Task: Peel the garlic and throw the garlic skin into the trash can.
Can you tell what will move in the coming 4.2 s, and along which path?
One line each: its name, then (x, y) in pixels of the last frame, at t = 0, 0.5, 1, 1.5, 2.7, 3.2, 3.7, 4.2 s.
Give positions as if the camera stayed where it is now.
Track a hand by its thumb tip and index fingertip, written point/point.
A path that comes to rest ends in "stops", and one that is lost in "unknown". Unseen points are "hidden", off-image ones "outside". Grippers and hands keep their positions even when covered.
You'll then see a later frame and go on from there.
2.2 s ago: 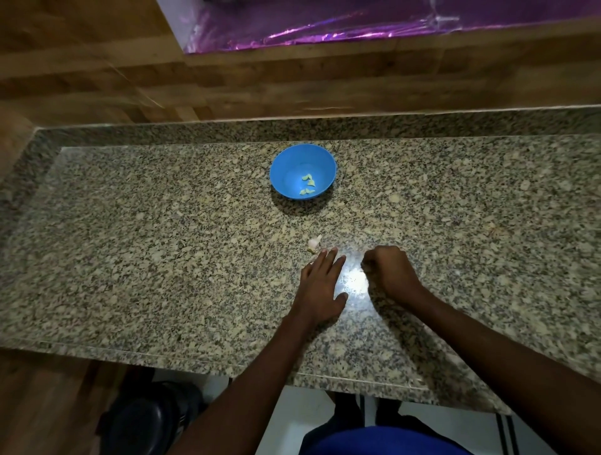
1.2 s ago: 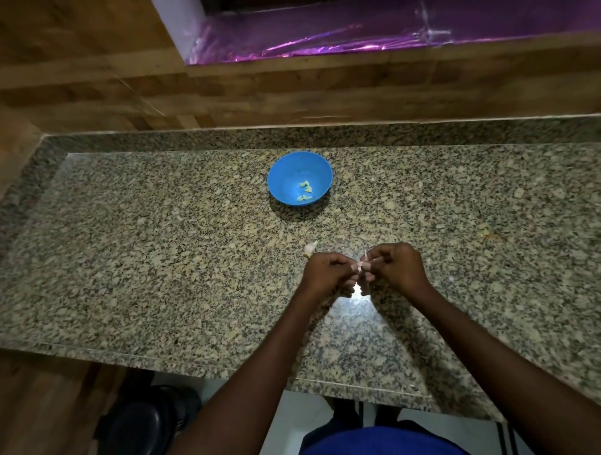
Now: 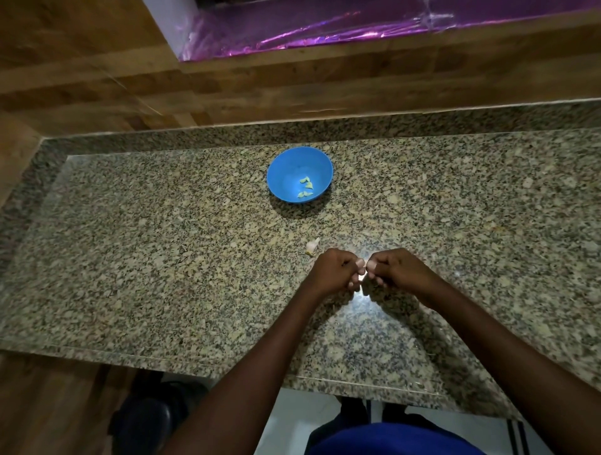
garlic clove: (364, 266) (363, 272) (359, 274) (361, 270) (355, 276) (353, 274) (356, 273) (358, 270)
left hand: (359, 260)/(360, 275) (353, 266)/(358, 277) (354, 269)/(354, 282) (352, 264)/(353, 274) (351, 278)/(349, 279) (347, 278)/(346, 281) (349, 282)/(350, 277) (354, 272)/(358, 265)
right hand: (369, 264)/(372, 279) (369, 277)/(371, 277) (363, 266)/(367, 285) (370, 277)/(378, 275) (358, 275)/(361, 276) (359, 271)/(358, 269) (362, 271)/(361, 267) (362, 269)/(365, 270)

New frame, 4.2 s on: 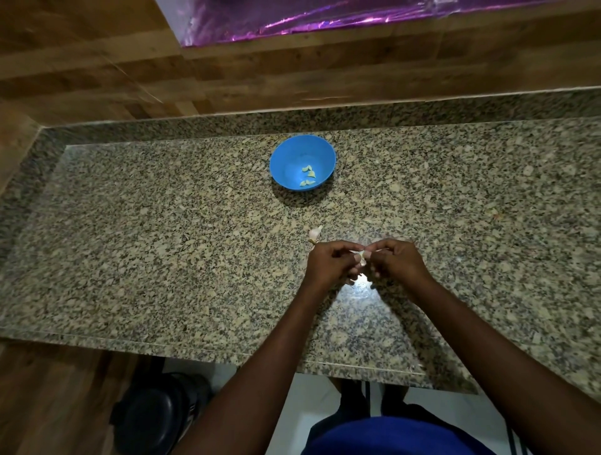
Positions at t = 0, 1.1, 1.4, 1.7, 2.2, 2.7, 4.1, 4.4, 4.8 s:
garlic clove: (362, 256) (358, 256) (359, 236) stops
garlic skin scraps: hidden (365, 258) (380, 264) (380, 264) (380, 264) (380, 264) (380, 264) (370, 289) hidden
left hand: (358, 258)/(361, 251) (353, 252)/(355, 249) (355, 235)/(356, 234) (341, 246)/(348, 239) (369, 264)/(378, 236) (351, 280)/(337, 253) (334, 272)/(337, 273) (324, 291)/(330, 280) (329, 291)/(333, 294)
right hand: (366, 254)/(369, 256) (366, 258)/(368, 268) (384, 253)/(379, 259) (395, 260)/(380, 255) (420, 264)/(410, 253) (381, 287)/(383, 261) (387, 277)/(380, 276) (381, 291)/(381, 294) (378, 293)/(373, 293)

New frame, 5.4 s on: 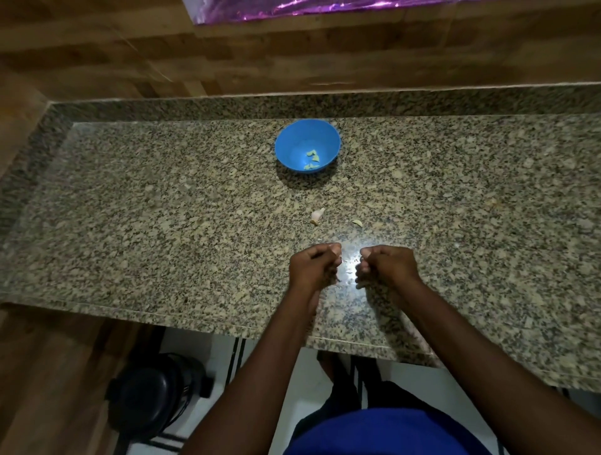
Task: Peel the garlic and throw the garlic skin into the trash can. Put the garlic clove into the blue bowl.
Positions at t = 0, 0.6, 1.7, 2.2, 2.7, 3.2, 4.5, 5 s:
garlic skin scraps: hidden (78, 398) outside hidden hidden hidden hidden hidden
left hand: (341, 251)/(340, 251) (152, 339)/(150, 332) outside/(65, 454) (135, 420)/(137, 410) (144, 397)/(150, 394) (111, 411)/(112, 404) (324, 252)/(324, 244) (318, 240)/(324, 236)
right hand: (362, 255)/(363, 260) (172, 327)/(169, 334) (95, 423)/(91, 425) (141, 386)/(143, 396) (138, 386)/(143, 391) (110, 382)/(113, 386) (354, 249)/(350, 255) (350, 213)/(354, 215)

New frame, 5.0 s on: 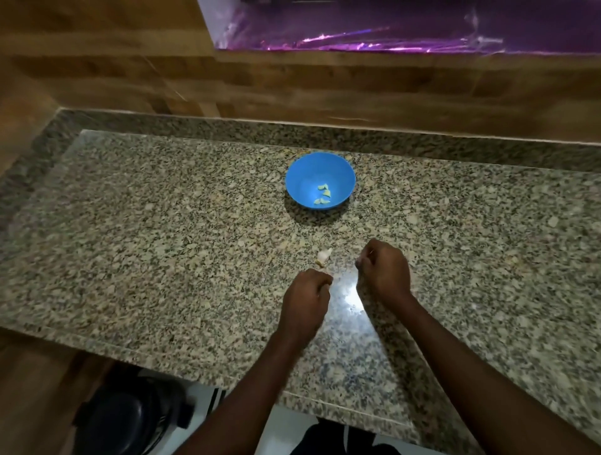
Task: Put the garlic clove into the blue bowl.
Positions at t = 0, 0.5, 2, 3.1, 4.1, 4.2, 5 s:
garlic bulb: (324, 256) (324, 256) (354, 275) (353, 274) (335, 275) stops
garlic clove: (359, 262) (326, 183) (311, 197) stops
left hand: (324, 285)/(330, 280) (296, 260)/(305, 256) (352, 280)/(351, 267) (345, 277)/(348, 268) (345, 315)/(348, 292) (345, 313)/(348, 290) (378, 298)/(375, 292)
right hand: (361, 259)/(365, 262) (323, 184)/(325, 182) (356, 281)/(354, 285) (358, 284)/(355, 284) (381, 301)/(389, 304) stops

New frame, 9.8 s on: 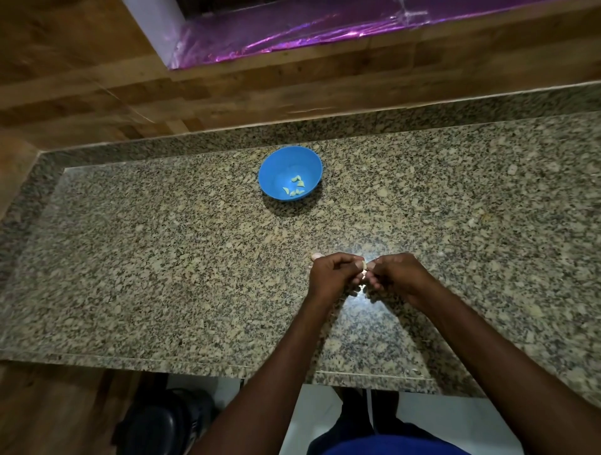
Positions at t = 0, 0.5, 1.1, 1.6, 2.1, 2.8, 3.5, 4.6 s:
garlic clove: (363, 265) (362, 266) (363, 267) (359, 247) stops
left hand: (360, 266)/(362, 263) (360, 268)/(361, 261) (361, 269)/(364, 262) (347, 250)/(359, 244) (351, 263)/(343, 241) (355, 308)/(332, 279) (425, 281)/(414, 256) (320, 294)/(326, 277)
right hand: (369, 269)/(368, 275) (368, 269)/(370, 272) (378, 271)/(378, 274) (390, 267)/(381, 267) (397, 249)/(391, 239) (378, 287)/(392, 258) (457, 234)/(479, 216) (367, 295)/(369, 268)

